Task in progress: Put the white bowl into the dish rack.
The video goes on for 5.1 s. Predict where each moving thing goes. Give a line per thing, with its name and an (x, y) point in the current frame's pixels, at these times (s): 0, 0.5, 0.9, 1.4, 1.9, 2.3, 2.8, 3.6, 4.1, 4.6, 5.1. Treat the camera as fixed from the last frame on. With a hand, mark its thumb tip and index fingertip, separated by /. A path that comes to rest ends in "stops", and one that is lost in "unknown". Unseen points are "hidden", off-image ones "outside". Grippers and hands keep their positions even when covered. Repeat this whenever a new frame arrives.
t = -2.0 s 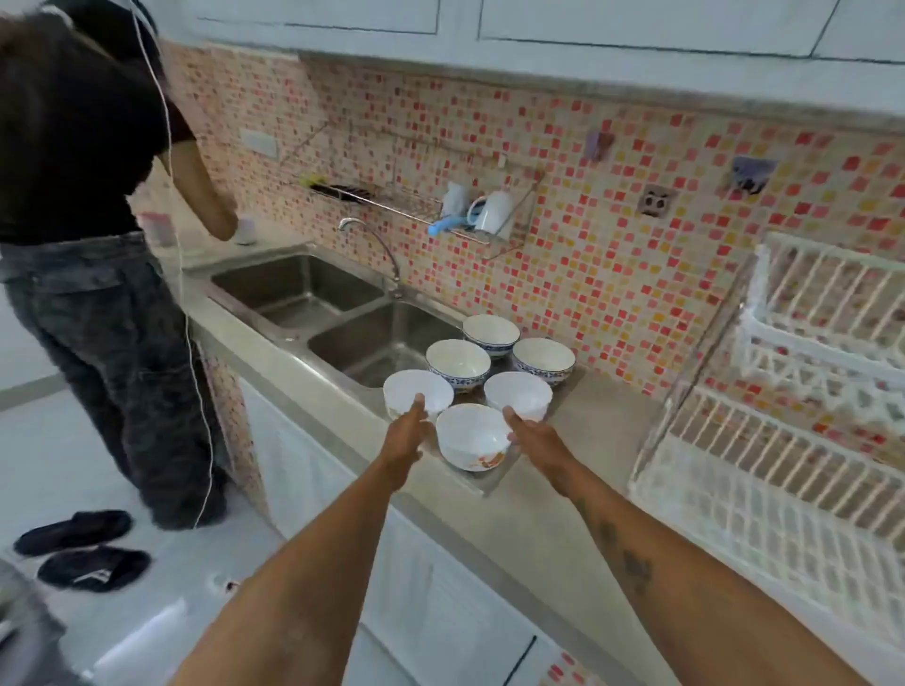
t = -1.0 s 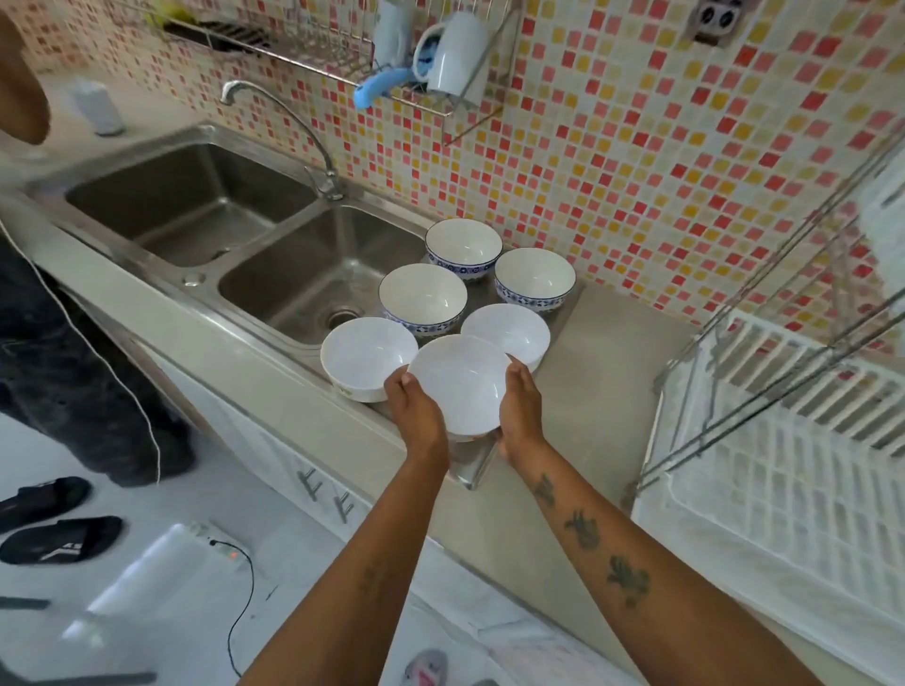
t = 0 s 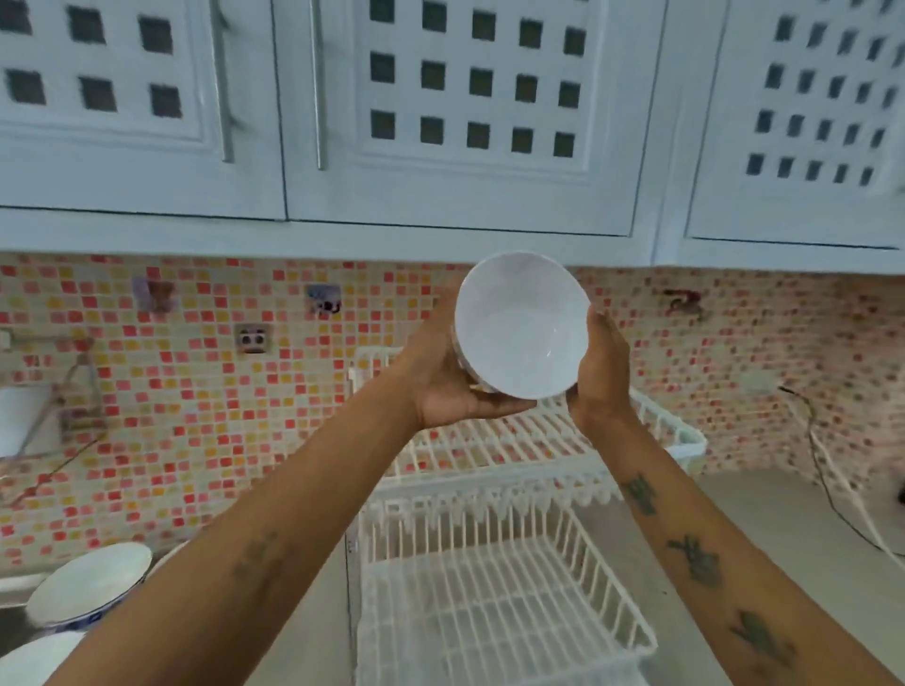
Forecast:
white bowl with small cartoon print: (520, 325) (567, 393) (572, 422) (577, 426) hidden hidden hidden hidden (567, 438) stops
white bowl with bear and leaf print: outside outside outside outside outside outside outside outside (396, 349) (559, 321) (592, 392)
left hand: (478, 291)/(508, 325) (597, 417)/(550, 361) (592, 458)/(561, 396) (570, 452)/(562, 391) (215, 399)/(203, 399) outside outside outside (342, 313)/(395, 314) (540, 285)/(530, 301) (606, 411)/(564, 361)
right hand: (583, 301)/(560, 295) (589, 355)/(583, 384) (594, 390)/(581, 391) (603, 372)/(591, 378) (233, 352)/(216, 365) outside outside (54, 576)/(49, 590) (457, 286)/(434, 300) (629, 257)/(580, 298) (593, 352)/(589, 372)

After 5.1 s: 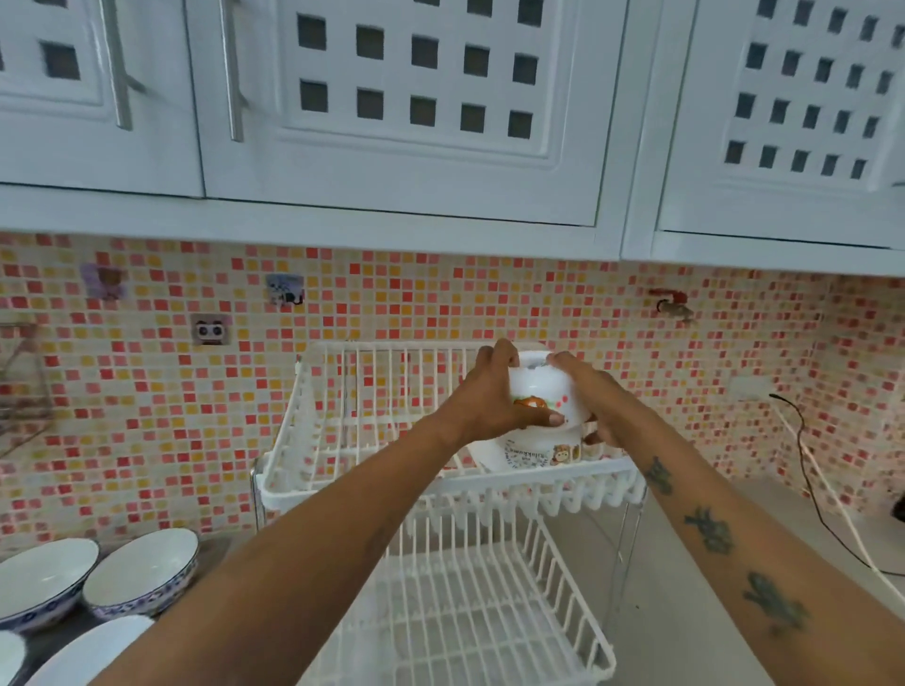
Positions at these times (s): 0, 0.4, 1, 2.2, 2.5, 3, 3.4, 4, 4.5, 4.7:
white bowl with bear and leaf print: (543, 397) (540, 420) (533, 430) hidden hidden hidden (524, 436) stops
white bowl with pink bear print: (88, 655) (88, 655) (88, 655) (88, 655) (78, 685) (77, 666) (109, 450) (431, 324) (534, 360) (533, 388)
left hand: (558, 419)/(519, 364) (552, 451)/(517, 385) (543, 400)/(494, 353) outside outside outside/(26, 670) (16, 474)/(66, 451) (348, 281)/(404, 302) (559, 373)/(508, 332) (554, 406)/(511, 356)
right hand: (548, 354)/(547, 376) (546, 388)/(553, 396) (546, 360)/(557, 348) (71, 601)/(90, 612) (102, 648)/(146, 618) (123, 650)/(133, 615) (163, 465)/(160, 387) (481, 299)/(476, 267) (552, 315)/(538, 337) (546, 344)/(547, 354)

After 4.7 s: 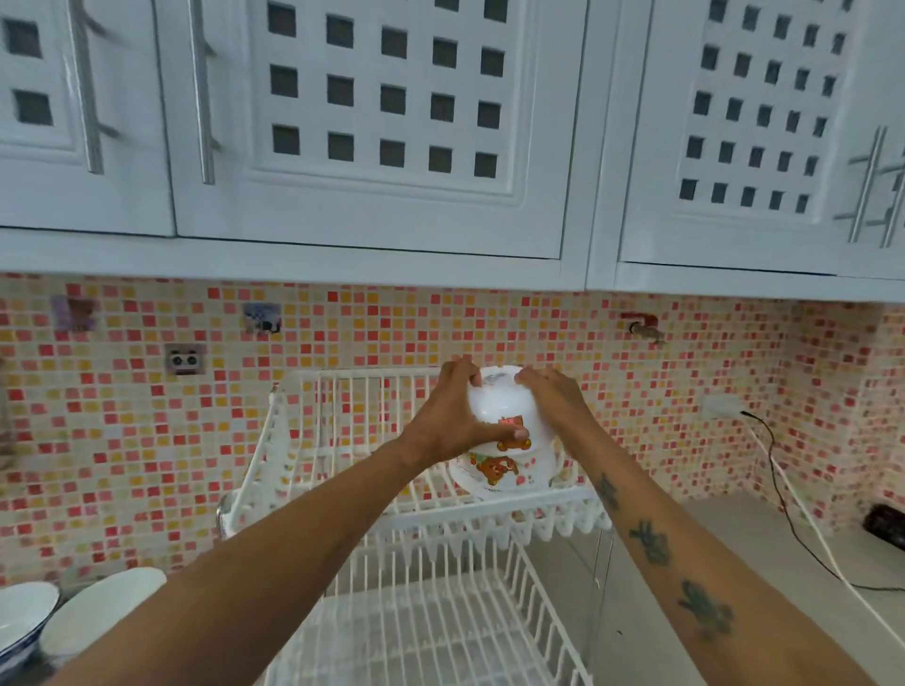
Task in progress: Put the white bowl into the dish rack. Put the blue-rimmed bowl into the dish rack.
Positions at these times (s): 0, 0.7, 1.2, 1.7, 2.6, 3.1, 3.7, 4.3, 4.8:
white bowl with pink bear print: (506, 413) (513, 441) stops
blue-rimmed floral bowl: outside outside outside outside outside outside (28, 448) (345, 398) (365, 449)
left hand: (524, 433)/(482, 384) (529, 463)/(495, 403) (291, 318)/(321, 345) outside outside outside outside/(71, 410) (325, 343)/(354, 379) (384, 465)/(360, 397)
right hand: (516, 372)/(519, 381) (533, 400)/(527, 405) (342, 306)/(315, 297) outside outside outside (159, 415)/(90, 371) (430, 325)/(390, 377) (385, 412)/(379, 428)

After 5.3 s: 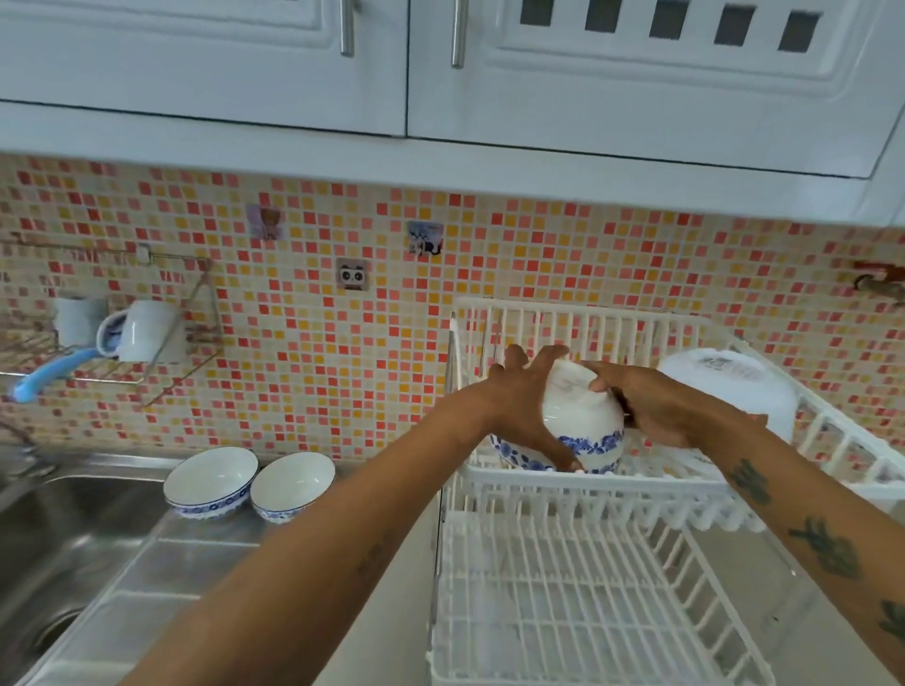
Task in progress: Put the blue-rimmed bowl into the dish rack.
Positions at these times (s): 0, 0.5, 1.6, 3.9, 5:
blue-rimmed floral bowl: (568, 420) (548, 440) stops
blue-rimmed floral bowl: (291, 487) hidden (285, 486) (506, 256) (568, 392)
left hand: (573, 465)/(566, 346) (372, 320)/(374, 339) (237, 469)/(241, 484) (413, 195)/(492, 247) (572, 447)/(543, 341)
right hand: (584, 386)/(561, 367) (418, 269)/(402, 263) (309, 462)/(332, 463) (583, 274)/(585, 203) (574, 353)/(569, 362)

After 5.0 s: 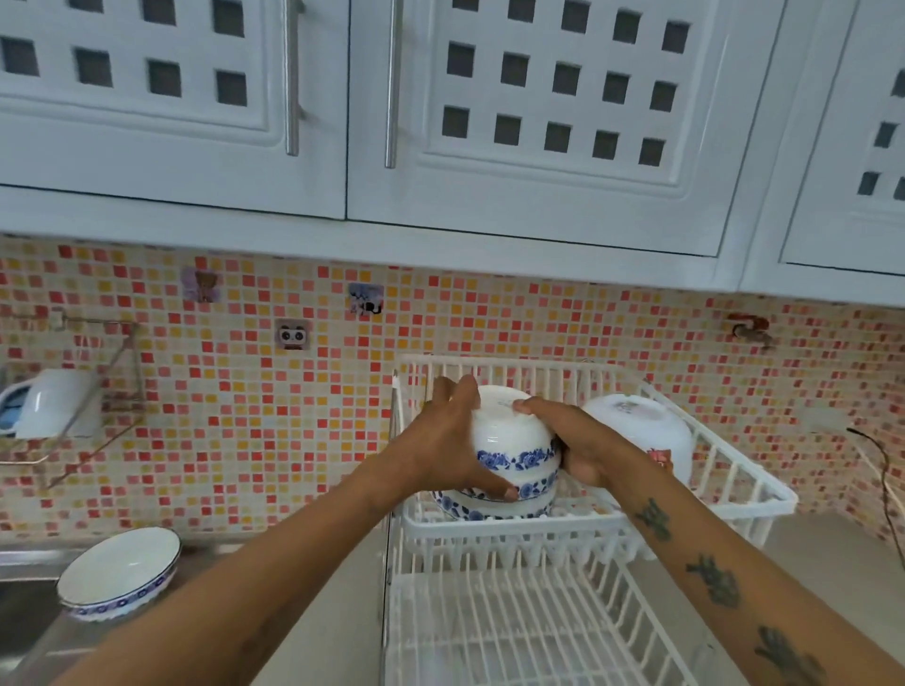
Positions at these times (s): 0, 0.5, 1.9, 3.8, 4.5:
blue-rimmed floral bowl: (506, 441) (514, 445) hidden (486, 449) (486, 449)
blue-rimmed bowl with patterned band: (119, 573) (119, 573) (118, 571) (454, 352) (494, 403)
left hand: (511, 494)/(480, 395) (526, 466)/(486, 383) outside/(33, 580) (405, 303)/(434, 334) (545, 473)/(480, 385)
right hand: (508, 405)/(506, 414) (517, 411)/(521, 412) (132, 542)/(156, 540) (562, 292)/(497, 345) (522, 381)/(520, 393)

